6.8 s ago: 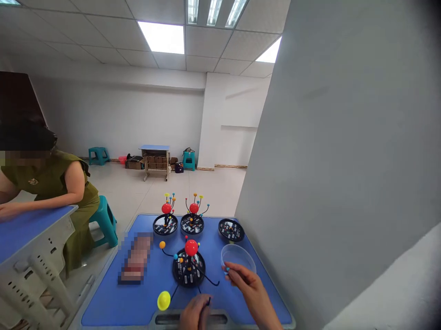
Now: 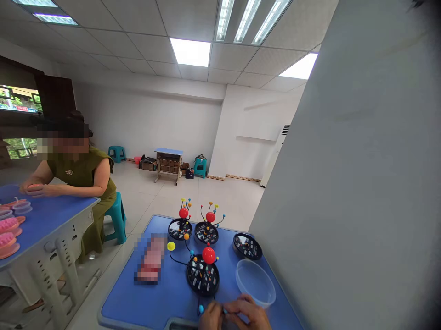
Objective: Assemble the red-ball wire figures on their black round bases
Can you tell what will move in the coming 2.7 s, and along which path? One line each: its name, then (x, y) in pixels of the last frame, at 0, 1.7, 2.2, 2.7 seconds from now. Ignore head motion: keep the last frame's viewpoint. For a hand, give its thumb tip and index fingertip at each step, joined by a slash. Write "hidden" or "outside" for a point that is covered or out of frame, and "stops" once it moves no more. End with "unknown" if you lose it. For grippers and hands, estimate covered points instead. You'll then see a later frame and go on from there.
orange ball: (187, 237) (187, 237) (193, 237) (200, 237)
yellow ringed ball: (171, 246) (171, 246) (177, 245) (184, 244)
small blue ball: (201, 309) (201, 309) (198, 303) (197, 300)
right hand: (224, 309)/(222, 314) (219, 272)/(217, 254) (220, 287)/(213, 276) (219, 295)/(215, 287)

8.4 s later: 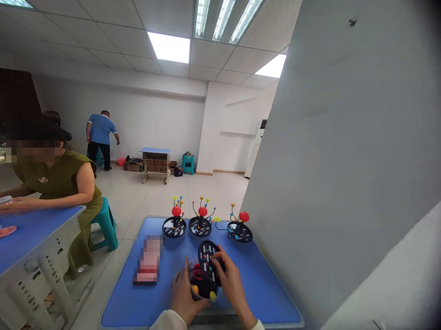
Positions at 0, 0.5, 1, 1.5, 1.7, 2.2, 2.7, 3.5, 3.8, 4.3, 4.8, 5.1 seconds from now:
black round base: (211, 261) (209, 279) (212, 275) (212, 275) (212, 275) (207, 282) (200, 282) (199, 282) (201, 280) (206, 281) stops
clear plastic tub of parts: (201, 285) (179, 297) (209, 299) (246, 279) stops
short black center post: hidden hidden hidden hidden hidden (243, 263) (206, 269) (201, 273) (199, 273) (206, 264) (205, 268) (203, 275)
left hand: (202, 303)/(187, 254) (174, 323)/(157, 278) (202, 326)/(184, 271) (185, 302)/(189, 282) (187, 294)/(193, 283) (189, 288)/(190, 287) (188, 288)/(190, 287) (188, 288)/(191, 285) (191, 269)/(196, 263) (202, 264)/(206, 266) (201, 268)/(205, 268) (200, 286)/(195, 263)
right hand: (213, 255)/(210, 259) (212, 270)/(209, 273) (223, 279)/(217, 283) (261, 276)/(257, 275) (248, 277)/(246, 277) (238, 264)/(231, 263) (206, 267)/(202, 269) (203, 271)/(200, 273) (201, 271)/(201, 275) (201, 268)/(198, 271) (200, 275)/(199, 277) (236, 272)/(231, 274)

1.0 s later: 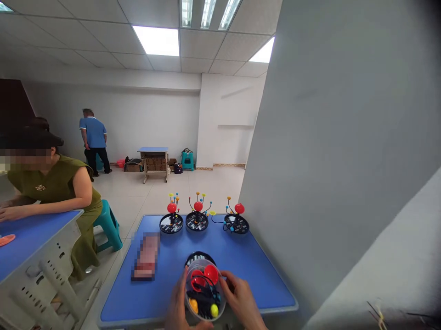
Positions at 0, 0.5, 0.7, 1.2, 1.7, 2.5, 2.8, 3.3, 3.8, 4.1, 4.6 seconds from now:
black round base: (200, 259) (200, 259) (200, 259) (198, 275) (191, 275) (191, 275) (193, 274) (199, 274) (199, 275) (200, 276) (195, 270)
clear plastic tub of parts: (205, 291) (242, 270) stops
short black center post: hidden hidden hidden (235, 254) (199, 262) (195, 267) (192, 267) (200, 257) (200, 262) (197, 268) (197, 268)
left hand: (200, 316)/(181, 266) (183, 295)/(187, 276) (185, 287)/(191, 276) (186, 281)/(187, 280) (185, 282)/(187, 280) (185, 281)/(188, 279) (187, 263)/(192, 257) (198, 258)/(202, 259) (197, 261)/(201, 261) (197, 279)/(192, 257) (190, 276)/(184, 258)
right hand: (217, 271)/(213, 275) (257, 266)/(253, 264) (244, 267)/(242, 268) (232, 255)/(226, 255) (201, 260)/(198, 262) (199, 264)/(196, 266) (197, 265)/(197, 269) (198, 262)/(195, 265) (197, 268)/(196, 270) (232, 263)/(226, 265) (248, 272)/(243, 278)

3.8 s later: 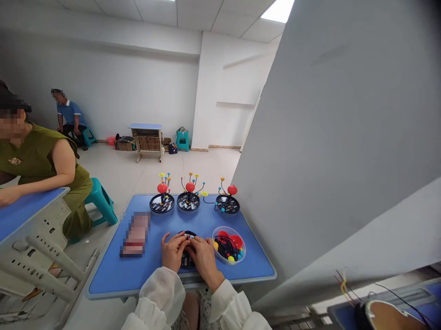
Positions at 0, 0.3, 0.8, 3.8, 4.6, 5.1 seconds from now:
straight black connector rod: hidden hidden hidden hidden (175, 288) (170, 297)
left hand: (186, 238)/(191, 238) (186, 253)/(182, 234) (179, 251)/(174, 235) unknown
right hand: (186, 243)/(185, 245) (219, 240)/(214, 241) (234, 247)/(229, 252) (250, 234)/(241, 233) unknown

